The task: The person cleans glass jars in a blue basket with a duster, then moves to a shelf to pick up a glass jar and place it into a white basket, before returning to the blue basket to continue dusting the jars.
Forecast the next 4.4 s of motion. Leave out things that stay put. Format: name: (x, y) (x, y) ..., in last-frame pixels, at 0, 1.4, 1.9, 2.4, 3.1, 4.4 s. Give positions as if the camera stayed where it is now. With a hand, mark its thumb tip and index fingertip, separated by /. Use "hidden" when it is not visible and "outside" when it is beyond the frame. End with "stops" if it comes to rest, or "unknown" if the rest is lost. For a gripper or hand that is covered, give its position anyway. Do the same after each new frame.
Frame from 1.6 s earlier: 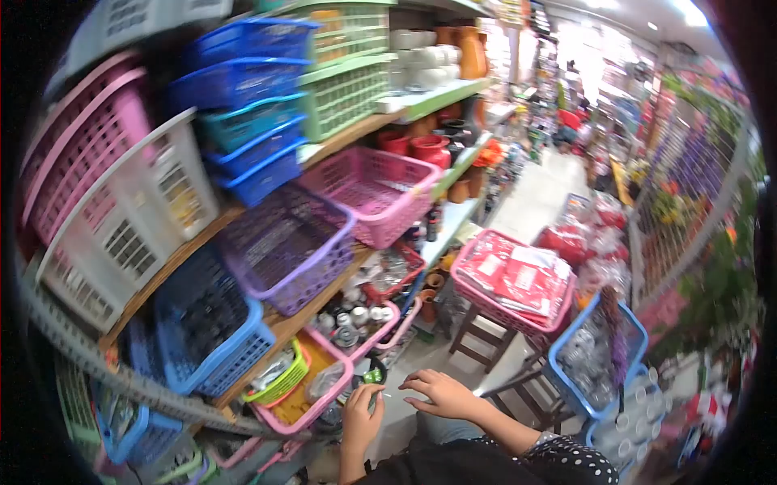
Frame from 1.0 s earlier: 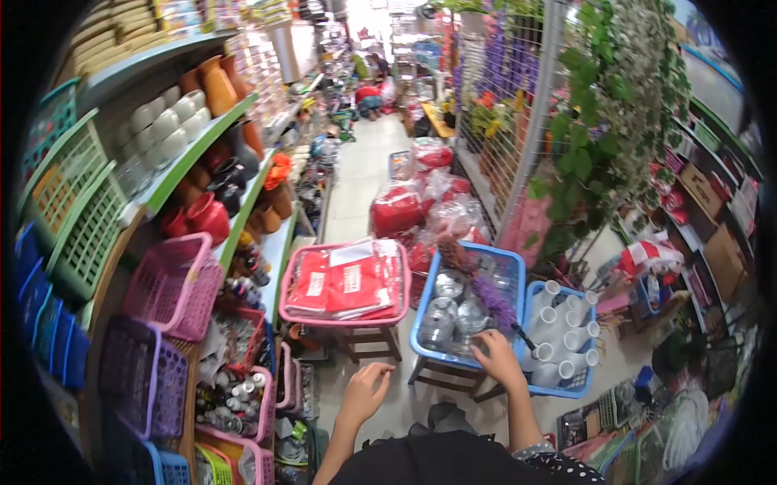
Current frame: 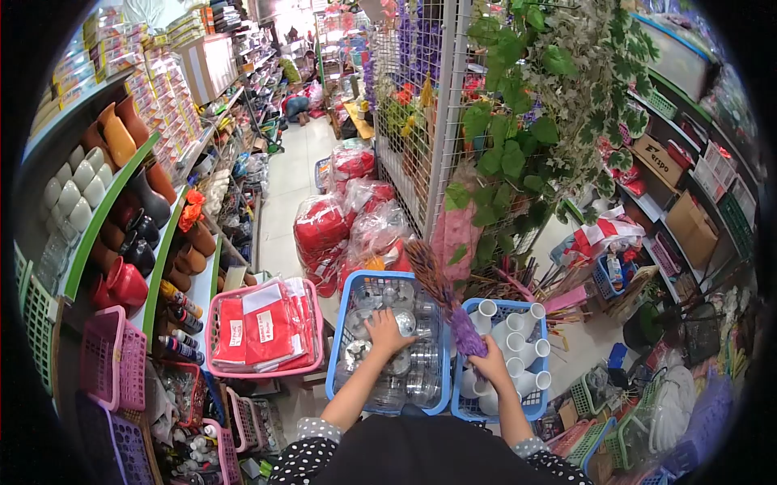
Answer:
brown and purple feather duster: (455, 314) (424, 333) (393, 345) (412, 322) (395, 330) (399, 358)
clear round glass jar: (391, 325) (371, 331) (351, 340) (362, 366) (378, 355) (352, 338)
left hand: (413, 339)/(388, 309) (343, 329)/(377, 318) (323, 331)/(357, 322) (362, 380)/(361, 335) (361, 356)/(380, 351) (336, 339)/(357, 332)
right hand: (470, 356)/(477, 341) (455, 392)/(458, 368) (427, 402)/(434, 378) (397, 366)/(400, 368) (406, 385)/(422, 379) (426, 421)/(433, 405)

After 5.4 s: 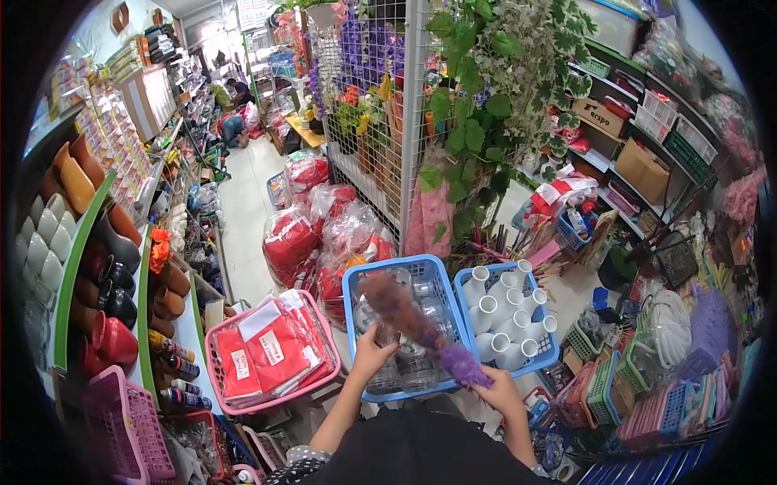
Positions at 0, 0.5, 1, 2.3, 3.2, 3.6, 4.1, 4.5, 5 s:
brown and purple feather duster: (427, 336) (426, 327) (412, 345) (428, 336) (429, 324) (436, 290) (397, 307) (411, 313) (411, 313)
clear round glass jar: (386, 332) (381, 334) (373, 338) (389, 336) (398, 334) (399, 325) (384, 352) (367, 376) outside
left hand: (395, 342)/(390, 324) (389, 347)/(379, 327) (385, 350)/(376, 323) (396, 323)/(395, 310) (378, 323)/(392, 315) (397, 335)/(389, 331) (383, 362)/(366, 360) (361, 387)/(341, 386) outside
right hand: (471, 388)/(471, 370) (461, 384)/(465, 364) (463, 382)/(464, 366) (486, 359)/(478, 342) (491, 345)/(482, 329) (473, 333)/(471, 317) (430, 335)/(430, 311) (380, 350)/(370, 350) outside

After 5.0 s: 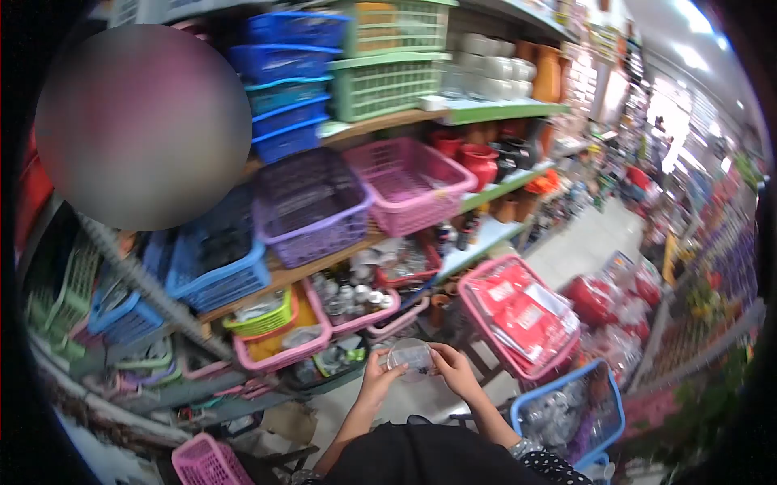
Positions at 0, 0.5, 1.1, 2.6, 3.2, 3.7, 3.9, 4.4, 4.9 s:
brown and purple feather duster: (591, 418) (591, 418) (591, 418) (591, 418) (591, 418) (591, 418) (591, 418) (601, 413) (625, 459)
clear round glass jar: (410, 358) (259, 358) (200, 260) hidden hidden hidden hidden hidden hidden
clear round glass jar: hidden hidden hidden hidden hidden hidden hidden (624, 401) (609, 404)
left hand: (406, 366)/(393, 351) (255, 362)/(242, 354) (195, 266)/(186, 252) (198, 237)/(201, 229) (324, 349)/(331, 335) (496, 407)/(511, 404) (543, 424)/(555, 422) (588, 417)/(593, 413) (604, 417)/(615, 393)
right hand: (433, 353)/(427, 347) (267, 346)/(267, 339) (205, 245)/(212, 246) (212, 259)/(213, 250) (334, 358)/(338, 341) (518, 436)/(531, 432) (555, 450)/(567, 450) (578, 449)/(593, 447) outside

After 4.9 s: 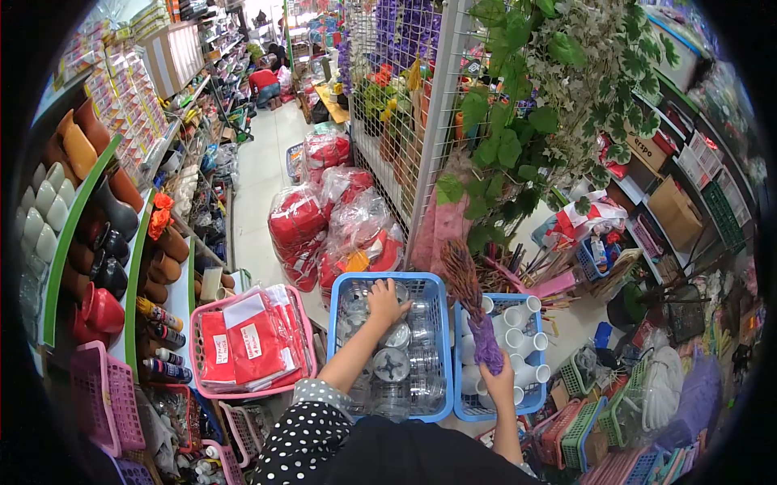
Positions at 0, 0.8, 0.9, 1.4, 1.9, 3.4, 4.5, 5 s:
brown and purple feather duster: (476, 315) (412, 341) (411, 338) (405, 367) (389, 359) (437, 279) (413, 354) (416, 356)
clear round glass jar: (393, 297) (373, 334) (376, 334) (370, 350) (373, 356) (406, 352) (367, 345) (365, 346)
left hand: (409, 301)/(388, 278) (353, 316)/(379, 304) (351, 318)/(379, 304) (344, 325)/(375, 311) (347, 328)/(383, 317) (379, 351)/(390, 327) (349, 335)/(367, 317) (347, 336)/(366, 319)
right hand: (482, 364)/(493, 351) (460, 380)/(457, 360) (458, 381)/(456, 360) (462, 397)/(460, 376) (450, 390)/(448, 368) (431, 345)/(431, 340) (469, 389)/(467, 370) (473, 390)/(470, 372)

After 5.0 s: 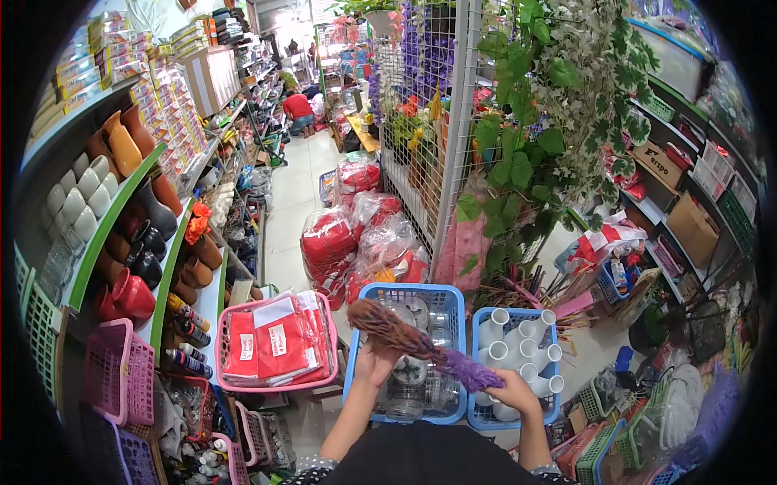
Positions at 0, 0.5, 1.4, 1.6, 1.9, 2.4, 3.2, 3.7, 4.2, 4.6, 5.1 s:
brown and purple feather duster: (431, 350) (424, 361) (445, 333) (432, 351) (450, 332) (449, 336) (423, 358) (418, 361) (396, 363) (408, 356) (445, 301)
clear round glass jar: (385, 336) (378, 340) (386, 331) (379, 336) (382, 329) (381, 327) (366, 328) (355, 333) (336, 313) (347, 327) (400, 357)
left hand: (369, 328)/(387, 316) (398, 343)/(383, 319) (392, 343)/(382, 323) (390, 342)/(381, 323) (385, 339)/(377, 316) (386, 331)/(376, 317) (381, 325)/(382, 314) (346, 318)/(360, 316) (324, 323)/(336, 315) (345, 331)/(345, 326) (379, 362)/(381, 344)
right hand: (483, 386)/(481, 370) (484, 389)/(483, 372) (485, 389)/(485, 369) (486, 389)/(485, 369) (489, 385)/(489, 369) (488, 387)/(488, 376) (475, 397)/(473, 381) (479, 390)/(477, 374) (457, 398)/(455, 380) (458, 397)/(458, 379) (435, 355)/(434, 359)

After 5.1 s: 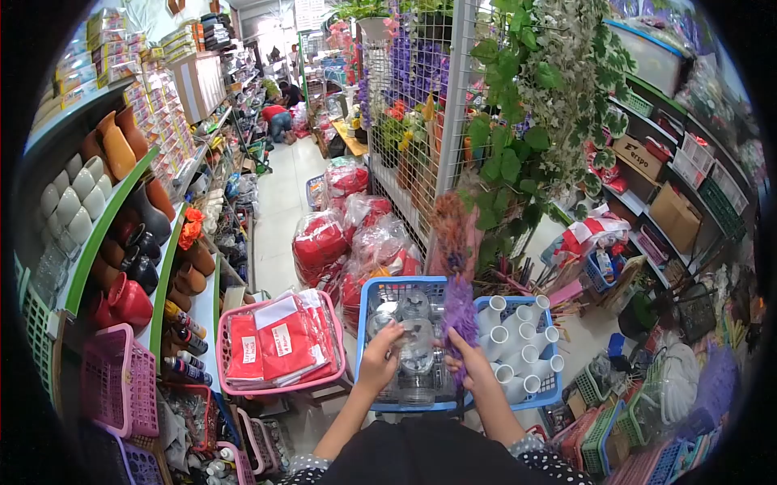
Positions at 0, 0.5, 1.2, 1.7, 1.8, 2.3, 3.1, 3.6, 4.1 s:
brown and purple feather duster: (458, 279) (439, 279) (439, 345) (424, 338) (428, 322) (410, 317) (402, 366) hidden hidden
clear round glass jar: (415, 339) (413, 344) (383, 330) (392, 346) (394, 348) (399, 359) (302, 450) hidden hidden
left hand: (395, 346)/(396, 328) (405, 361)/(404, 335) (385, 342)/(374, 318) (394, 357)/(382, 333) (392, 365)/(379, 341) (399, 376)/(384, 354) (312, 468)/(285, 444) unknown
right hand: (450, 333)/(448, 338) (435, 341)/(436, 342) (483, 385)/(484, 371) (469, 371)/(466, 358) (466, 358)/(467, 347) (438, 348)/(442, 329) (315, 452)/(287, 426) unknown

